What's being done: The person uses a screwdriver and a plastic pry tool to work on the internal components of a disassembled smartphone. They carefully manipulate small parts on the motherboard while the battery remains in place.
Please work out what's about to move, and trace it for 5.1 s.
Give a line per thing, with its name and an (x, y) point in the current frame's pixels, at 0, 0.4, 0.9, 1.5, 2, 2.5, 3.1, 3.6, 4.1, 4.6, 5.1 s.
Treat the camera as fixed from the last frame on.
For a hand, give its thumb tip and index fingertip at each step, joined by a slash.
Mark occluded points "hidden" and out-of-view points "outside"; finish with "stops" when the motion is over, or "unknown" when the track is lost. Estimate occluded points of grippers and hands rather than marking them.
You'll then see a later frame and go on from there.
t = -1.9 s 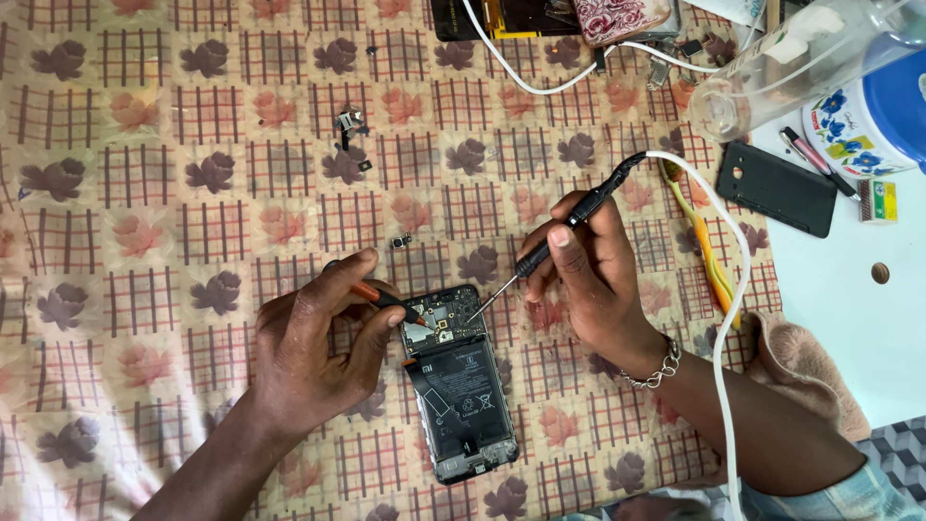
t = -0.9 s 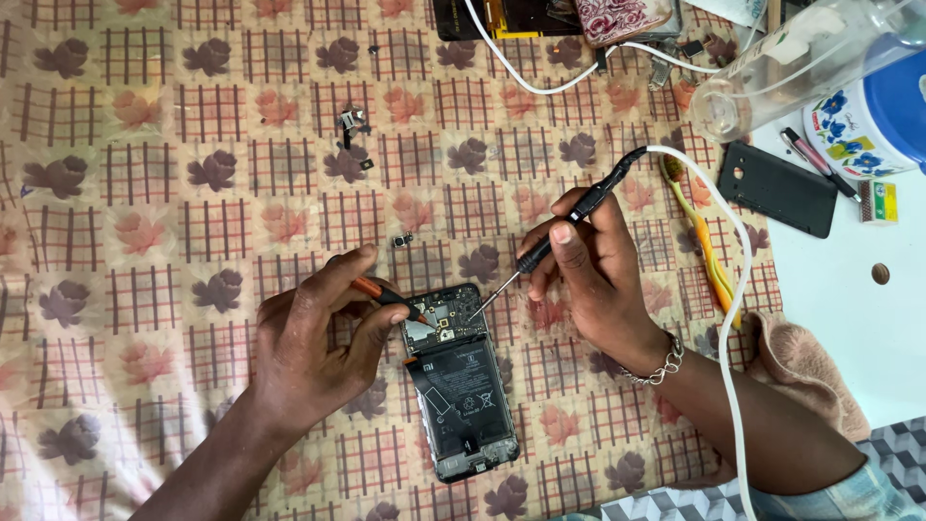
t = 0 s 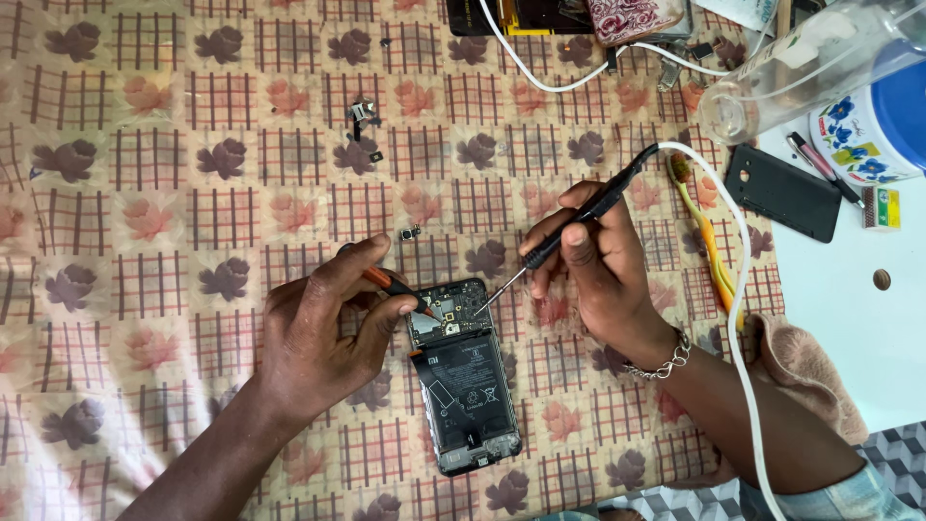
orange and black screwdriver: (391, 285) (390, 285) (388, 284) (389, 284) (389, 285) (387, 284) (389, 285) (370, 285) (370, 262) (382, 262) (383, 266)
left hand: (410, 300)/(378, 241) (409, 300)/(376, 243) (410, 301)/(378, 243) (411, 303)/(378, 243) (409, 303)/(377, 244) (408, 301)/(379, 245) (412, 301)/(380, 247) (365, 275)/(329, 226) (382, 265)/(321, 205) (399, 274)/(351, 213) (399, 278)/(360, 227)
right hand: (576, 231)/(562, 205) (590, 215)/(580, 203) (588, 217)/(579, 206) (588, 220)/(578, 208) (586, 219)/(577, 207) (585, 220)/(577, 208) (580, 226)/(573, 213) (595, 217)/(580, 209) (589, 219)/(575, 212) stops

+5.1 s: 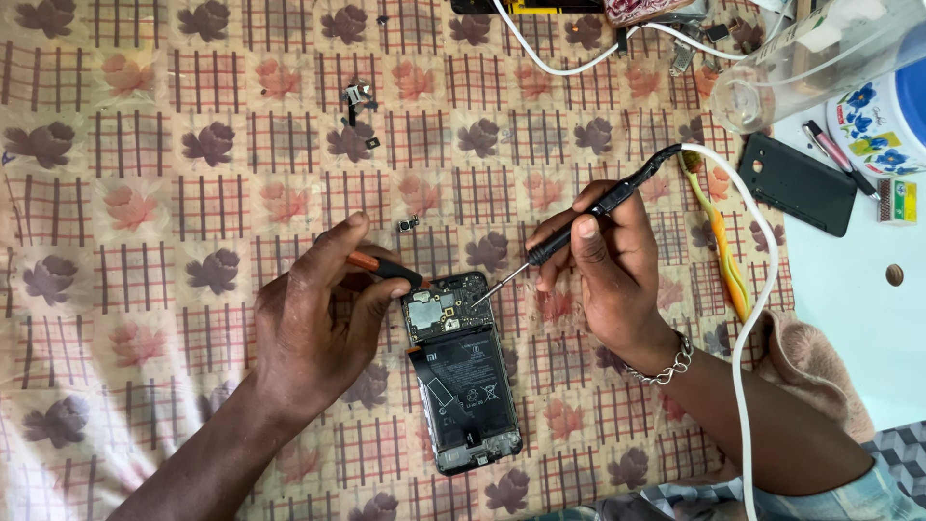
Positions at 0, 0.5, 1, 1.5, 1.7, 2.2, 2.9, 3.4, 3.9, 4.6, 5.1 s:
orange and black screwdriver: (379, 266) (355, 265) (364, 268) (385, 291) (392, 276) (405, 269) (404, 267) (406, 266) (401, 262) stops
left hand: (395, 278)/(354, 226) (376, 269)/(334, 223) (390, 274)/(355, 235) (411, 295)/(358, 276) (407, 296)/(362, 262) (390, 294)/(377, 244) (390, 297)/(373, 234) (406, 310)/(375, 237) (412, 304)/(368, 228) stops

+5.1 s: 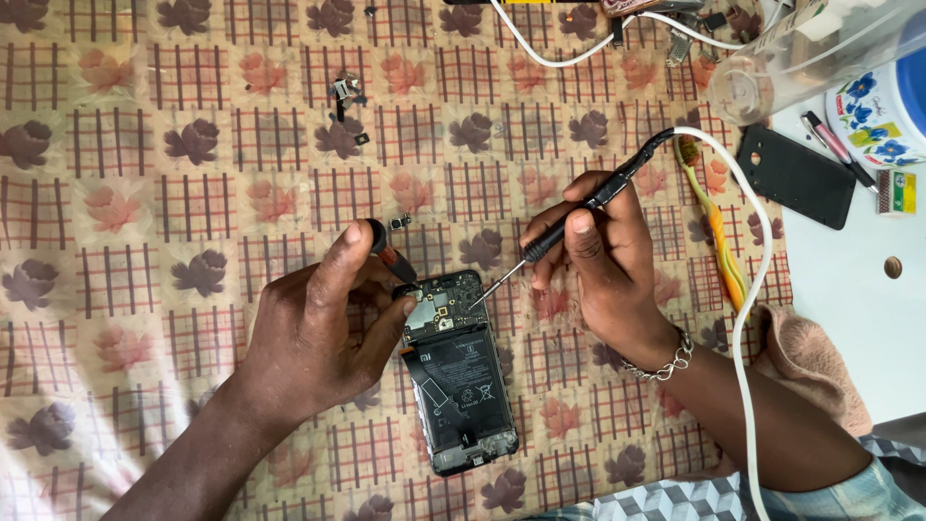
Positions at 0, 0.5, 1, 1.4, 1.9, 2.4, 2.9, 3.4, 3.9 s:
black soldering iron with white cord: (576, 214) (578, 213) (579, 211) (577, 209) (590, 202) (594, 199) (594, 201) (592, 206) (588, 206)
right hand: (580, 217)/(567, 200) (587, 216)/(571, 191) (587, 214)/(569, 193) (583, 214)/(566, 190) (600, 204)/(581, 186) (607, 202)/(588, 179) (601, 203)/(587, 182) (597, 210)/(584, 192) (592, 212)/(580, 192)

